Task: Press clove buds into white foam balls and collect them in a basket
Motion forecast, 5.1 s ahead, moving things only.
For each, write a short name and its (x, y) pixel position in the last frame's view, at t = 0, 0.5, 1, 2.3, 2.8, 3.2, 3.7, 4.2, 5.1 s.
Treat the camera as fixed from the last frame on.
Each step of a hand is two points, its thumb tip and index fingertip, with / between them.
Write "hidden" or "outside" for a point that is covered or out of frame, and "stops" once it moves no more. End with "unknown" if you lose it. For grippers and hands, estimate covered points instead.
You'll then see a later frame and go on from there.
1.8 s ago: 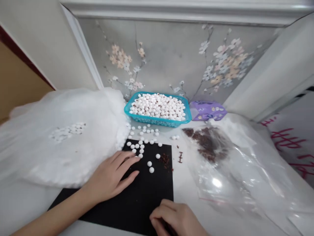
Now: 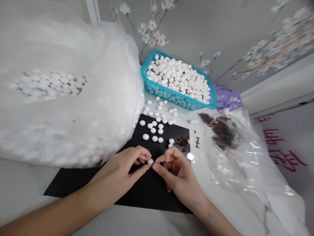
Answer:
white foam ball: (150, 161) (150, 161) (151, 162) (148, 153) (177, 151) (176, 149) (177, 151) stops
left hand: (148, 165)/(150, 161) (148, 164)/(149, 163) (147, 163)/(150, 159) (144, 158)/(149, 149) (172, 155)/(169, 152) (171, 150)/(170, 152) (173, 152)/(169, 155) (171, 152)/(169, 155) (171, 153)/(169, 154)
right hand: (155, 164)/(166, 163) (153, 162)/(164, 164) (156, 162)/(164, 163) (190, 155)/(186, 154) (182, 150)/(178, 151) (182, 152)/(177, 152) (181, 152)/(178, 153) stops

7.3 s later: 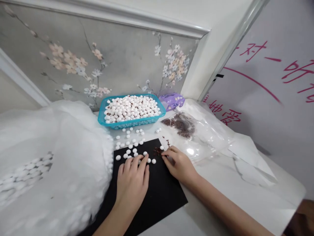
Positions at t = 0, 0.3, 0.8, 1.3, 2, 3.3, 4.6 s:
white foam ball: (149, 161) (149, 161) (150, 164) (152, 167) stops
left hand: (146, 166)/(149, 156) (150, 167)/(150, 160) (152, 169)/(155, 167) (150, 170)/(154, 166) (150, 169)/(152, 166) (149, 169)/(149, 162) (150, 169)/(149, 165)
right hand: (165, 157)/(161, 156) (163, 157)/(161, 158) (173, 155)/(169, 154) (161, 153)/(156, 152) (165, 151)/(160, 148) (157, 164)/(154, 164) (159, 172)/(154, 168)

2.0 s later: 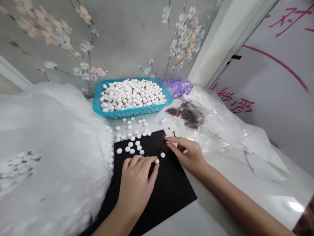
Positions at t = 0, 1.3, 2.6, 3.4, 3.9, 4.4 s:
white foam ball: hidden hidden hidden (143, 154) (143, 154) (162, 169)
left hand: (155, 164)/(157, 161) (154, 164)/(153, 156) (154, 164)/(154, 159) (155, 163)/(157, 161) (144, 159)/(149, 153) (163, 170)/(162, 170)
right hand: (171, 145)/(166, 141) (162, 159)/(160, 159) (165, 168)/(160, 164) (168, 149)/(163, 148) (170, 146)/(168, 147) (172, 146)/(167, 144)

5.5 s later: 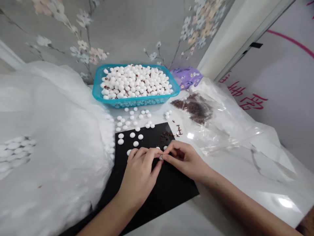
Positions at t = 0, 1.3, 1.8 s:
left hand: (159, 159)/(161, 157) (157, 156)/(159, 147) (160, 155)/(162, 146)
right hand: (163, 155)/(166, 159) (170, 141)/(166, 140) (169, 147)/(167, 149)

